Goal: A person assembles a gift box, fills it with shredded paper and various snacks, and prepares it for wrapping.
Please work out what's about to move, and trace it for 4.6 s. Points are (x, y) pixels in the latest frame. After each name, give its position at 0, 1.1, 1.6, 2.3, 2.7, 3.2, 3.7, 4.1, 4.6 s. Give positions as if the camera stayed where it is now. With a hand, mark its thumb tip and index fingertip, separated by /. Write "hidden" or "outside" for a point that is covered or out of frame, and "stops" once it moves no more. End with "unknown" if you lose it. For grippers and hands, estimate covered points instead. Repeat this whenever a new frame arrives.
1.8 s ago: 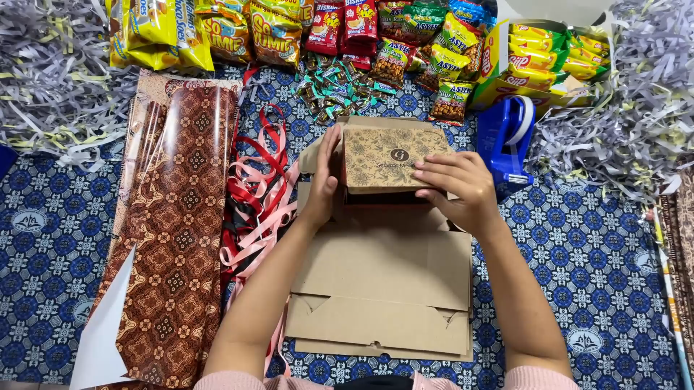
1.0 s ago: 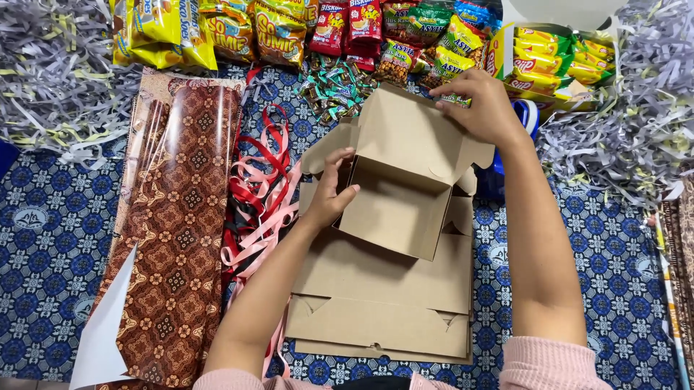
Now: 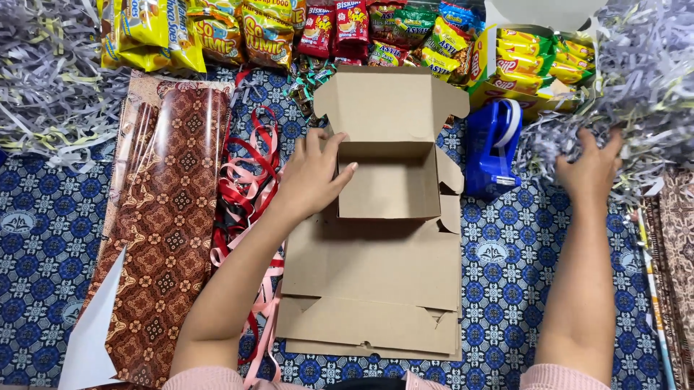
handful of shredded paper: hidden (560, 210) (559, 224) (543, 257) (541, 266) (513, 302) (426, 171) (398, 183) (397, 176)
left hand: (354, 166)/(342, 135) (564, 222)/(554, 207) (563, 232)/(561, 236) (548, 310)/(589, 253) (526, 274)/(542, 269) (499, 311)/(512, 301) (415, 168)/(403, 166) (403, 190)/(403, 169) (416, 185)/(386, 184)
right hand: (561, 158)/(580, 133) (601, 239)/(597, 174) (622, 158)/(602, 153) (590, 156)/(586, 134) (584, 166)/(585, 135) (595, 159)/(583, 138) (603, 168)/(584, 120) (540, 228)/(546, 186) (533, 310)/(519, 287)

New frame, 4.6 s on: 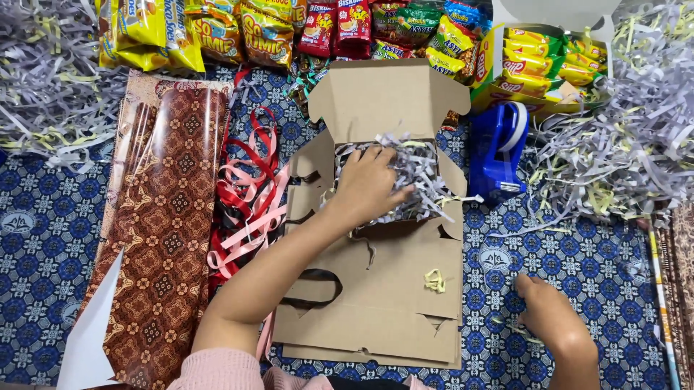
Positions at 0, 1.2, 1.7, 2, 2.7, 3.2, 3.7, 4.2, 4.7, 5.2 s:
handful of shredded paper: (395, 180) (388, 182) (380, 175) (387, 177) (386, 184) (384, 172) (383, 179) stops
left hand: (414, 190)/(384, 188) (374, 256)/(377, 259) (392, 245)/(393, 249) (386, 166)/(396, 147) (376, 187)/(369, 190) (365, 193)/(377, 157) (357, 243)/(363, 184) (342, 223)/(353, 196) (386, 203)/(391, 188) (387, 206)/(373, 195)
right hand: (533, 319)/(519, 296) (467, 203)/(477, 212) (388, 190)/(389, 189) (399, 210)/(393, 197) (438, 215)/(432, 195) (385, 186)/(374, 178) (375, 210)/(362, 171) (400, 205)/(393, 172) (431, 213)/(427, 213) (386, 192)/(374, 165)

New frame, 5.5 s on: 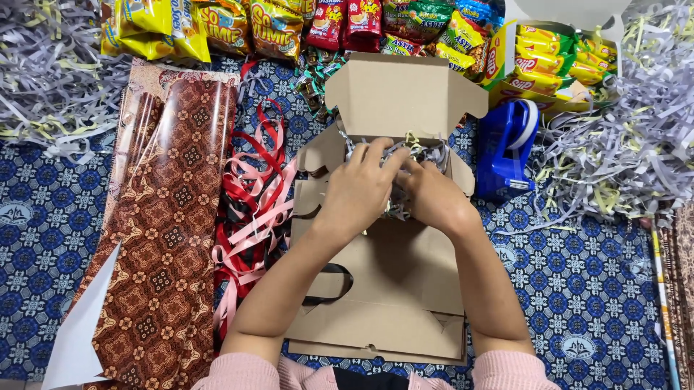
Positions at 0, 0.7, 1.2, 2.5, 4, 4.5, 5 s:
left hand: (386, 176)/(400, 158) (385, 190)/(388, 168) (381, 172)/(391, 166) (380, 193)/(377, 186) (389, 157)/(381, 109) (365, 188)/(337, 155) (380, 204)/(375, 199)
right hand: (414, 207)/(402, 185) (436, 162)/(434, 150) (407, 182)/(401, 179) (403, 188)/(396, 190) (396, 181)/(392, 168) (403, 205)/(394, 190) (405, 204)/(393, 186)

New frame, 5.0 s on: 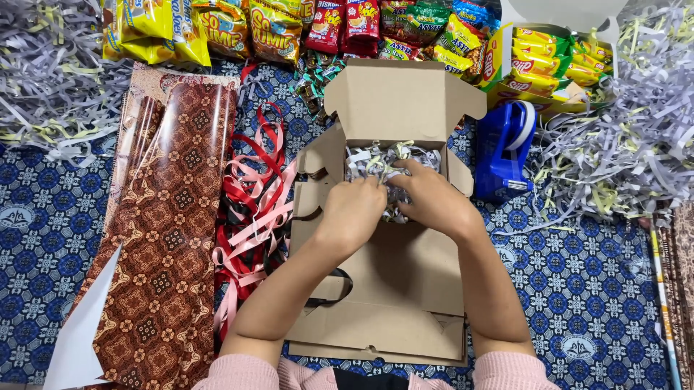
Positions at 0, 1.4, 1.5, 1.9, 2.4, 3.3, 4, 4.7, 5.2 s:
left hand: (379, 204)/(374, 199) (385, 178)/(387, 158) (381, 172)/(382, 150) (373, 184)/(375, 170) (343, 154)/(363, 142) (358, 135)/(352, 119) (355, 144)/(361, 130) stops
right hand: (403, 204)/(391, 186) (397, 211)/(393, 186) (393, 211)/(389, 188) (428, 171)/(424, 154) (393, 215)/(374, 188) (408, 173)/(388, 174) (385, 203)/(358, 190) (411, 194)/(391, 175) (395, 205)/(381, 207)

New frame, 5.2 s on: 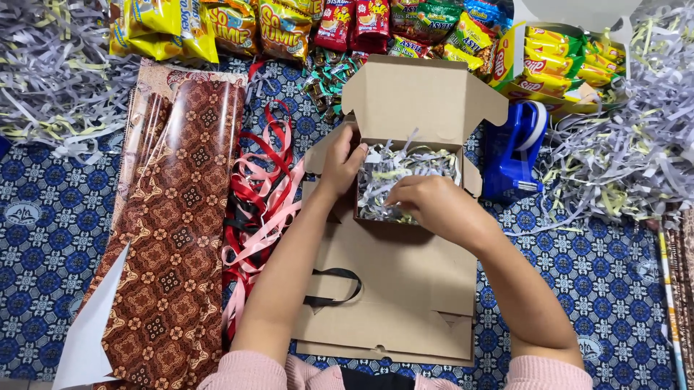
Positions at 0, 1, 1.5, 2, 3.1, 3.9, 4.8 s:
left hand: (364, 145)/(369, 132) (365, 144)/(369, 130) (364, 143)/(370, 129) (366, 144)/(370, 130) (369, 157)/(371, 123) (369, 143)/(371, 115) (371, 148)/(370, 116)
right hand: (404, 205)/(390, 208) (461, 226)/(457, 230) (416, 199)/(408, 200) (415, 143)/(413, 124) (458, 222)/(449, 227) (410, 184)/(407, 182) (447, 227)/(448, 219)

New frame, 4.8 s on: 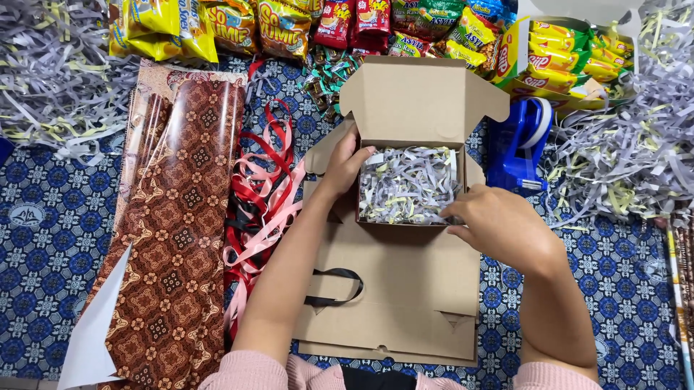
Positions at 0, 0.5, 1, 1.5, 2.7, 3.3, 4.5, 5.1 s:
yellow Choco Soes snack packet: (154, 16) (154, 16) (154, 16) (154, 16) outside (343, 80) (453, 160) (414, 171)
left hand: (372, 148)/(371, 115) (373, 148)/(375, 118) (374, 158)/(373, 122) (215, 39)/(191, 27) (135, 26)/(126, 32) (311, 143)/(296, 103) (375, 176)/(352, 160) (377, 161)/(363, 131)
right hand: (449, 228)/(450, 219) (449, 229)/(457, 231) (398, 211)/(390, 184) (400, 211)/(388, 185) (415, 203)/(414, 174) (443, 158)/(454, 123) (465, 163)/(485, 117) (398, 170)/(397, 144)

